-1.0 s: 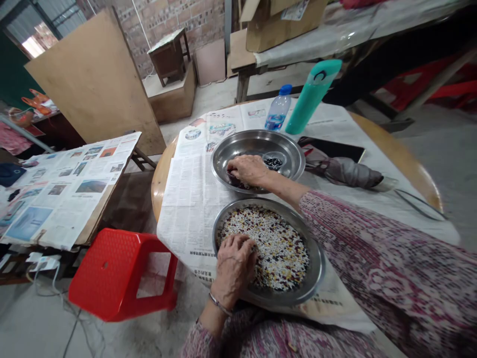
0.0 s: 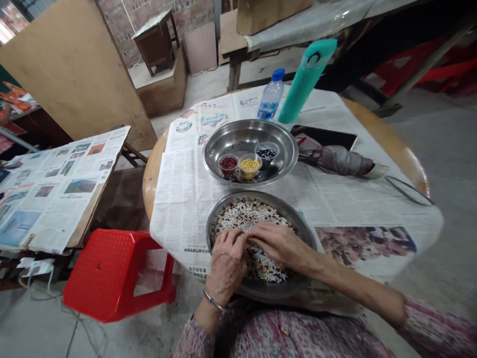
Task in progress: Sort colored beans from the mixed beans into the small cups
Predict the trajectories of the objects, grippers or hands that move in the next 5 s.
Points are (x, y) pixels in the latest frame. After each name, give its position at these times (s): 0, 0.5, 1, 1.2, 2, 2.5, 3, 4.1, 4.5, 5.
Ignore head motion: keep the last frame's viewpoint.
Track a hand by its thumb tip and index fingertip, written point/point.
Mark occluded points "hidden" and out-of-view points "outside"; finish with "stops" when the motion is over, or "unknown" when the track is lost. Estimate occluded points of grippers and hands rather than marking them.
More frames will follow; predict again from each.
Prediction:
left hand: (244, 245)/(252, 239) (241, 244)/(251, 237) (239, 245)/(249, 237) (236, 243)/(249, 237) (242, 243)/(249, 239) (242, 244)/(248, 241) (242, 244)/(248, 241) (242, 245)/(248, 243) (240, 244)/(248, 241) (228, 242)/(239, 233)
right hand: (252, 238)/(247, 240) (258, 234)/(255, 237) (250, 263)/(245, 266) (258, 258)/(253, 261) (257, 245)/(253, 246) (253, 249)/(253, 250) (255, 249)/(252, 251) (259, 251)/(254, 253) (260, 266)/(255, 268) (244, 262)/(240, 255)

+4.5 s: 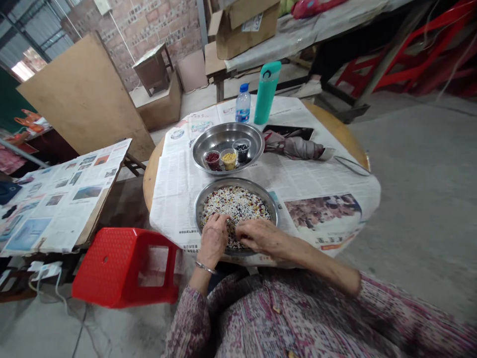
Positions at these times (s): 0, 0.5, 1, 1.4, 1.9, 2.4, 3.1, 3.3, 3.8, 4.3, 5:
left hand: (225, 222)/(231, 220) (213, 218)/(221, 210) (216, 218)/(223, 212) (230, 214)/(228, 201) (237, 216)/(245, 215) (253, 221)/(258, 218) (243, 236)/(247, 223) (237, 219)/(245, 214) (223, 235)/(227, 235) stops
right hand: (242, 239)/(238, 241) (229, 237)/(226, 232) (243, 209)/(241, 205) (246, 216)/(239, 214) (258, 207)/(248, 204) (260, 207)/(251, 203) (259, 210)/(250, 205) (257, 211)/(249, 206) (242, 227)/(236, 223) (219, 219)/(217, 218) (228, 223)/(221, 225)

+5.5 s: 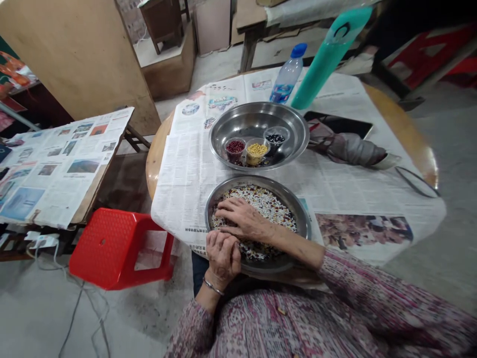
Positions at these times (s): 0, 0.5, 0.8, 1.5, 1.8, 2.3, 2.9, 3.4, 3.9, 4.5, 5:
right hand: (220, 228)/(216, 218) (242, 237)/(241, 238) (249, 218)/(238, 218) (244, 248)/(238, 243) (246, 233)/(244, 233) (245, 221)/(239, 221) (245, 224)/(241, 224) (245, 223)/(241, 224) (250, 216)/(245, 216) (247, 206)/(241, 204) (254, 230)/(254, 234)

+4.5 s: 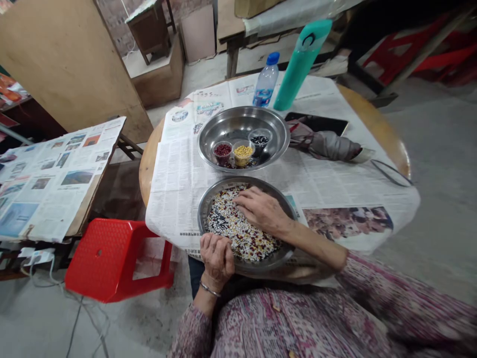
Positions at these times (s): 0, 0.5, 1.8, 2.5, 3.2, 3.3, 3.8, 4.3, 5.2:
right hand: (238, 207)/(232, 205) (246, 230)/(247, 235) (246, 214)/(239, 211) (253, 217)/(247, 213) (251, 235)/(245, 237) (251, 232)/(243, 233) (257, 238)/(256, 241) (242, 243)/(238, 246) (248, 233)/(243, 236)

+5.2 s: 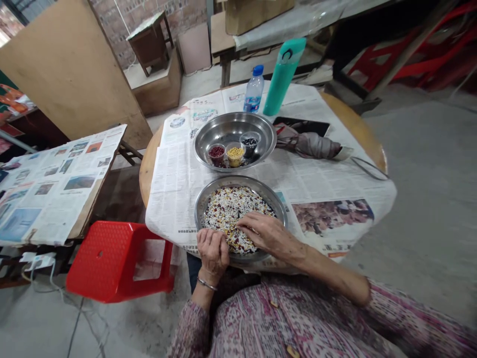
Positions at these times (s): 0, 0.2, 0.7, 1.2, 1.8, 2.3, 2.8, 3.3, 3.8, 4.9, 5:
left hand: (221, 238)/(227, 240) (221, 237)/(227, 240) (223, 236)/(227, 240) (222, 238)/(227, 239) (225, 237)/(227, 231) (227, 225)/(236, 219) (231, 227)/(236, 223) (228, 238)/(233, 240) (225, 240)/(231, 235) (223, 238)/(230, 234) (229, 238)/(234, 237)
right hand: (242, 227)/(238, 230) (242, 231)/(237, 235) (244, 242)/(237, 245) (240, 200)/(234, 198) (246, 219)/(241, 219) (244, 219)/(236, 219) (258, 234)/(250, 228) (259, 233)/(251, 231) (264, 231)/(253, 228) stops

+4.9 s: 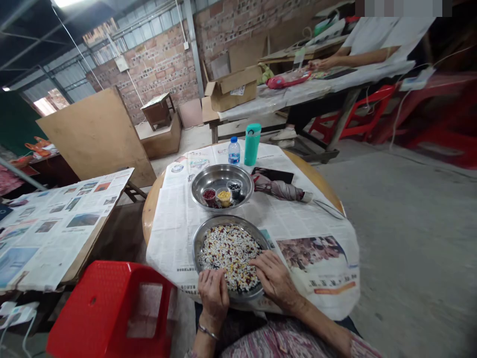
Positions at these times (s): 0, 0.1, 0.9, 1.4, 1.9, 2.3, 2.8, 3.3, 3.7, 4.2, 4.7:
left hand: (220, 275)/(227, 271) (226, 276)/(230, 275) (229, 237)/(229, 235) (241, 270)/(246, 261) (233, 243)/(231, 235) (252, 283)/(253, 277) (223, 244)/(222, 237) (245, 253)/(253, 254) (243, 256)/(240, 235) (245, 283)/(246, 278) (230, 255)/(227, 251)
right hand: (258, 265)/(249, 265) (258, 266)/(249, 265) (262, 263)/(252, 251) (261, 263)/(252, 253) (262, 262)/(253, 254) (262, 262)/(253, 254) (262, 262)/(253, 255) (262, 263)/(254, 257) stops

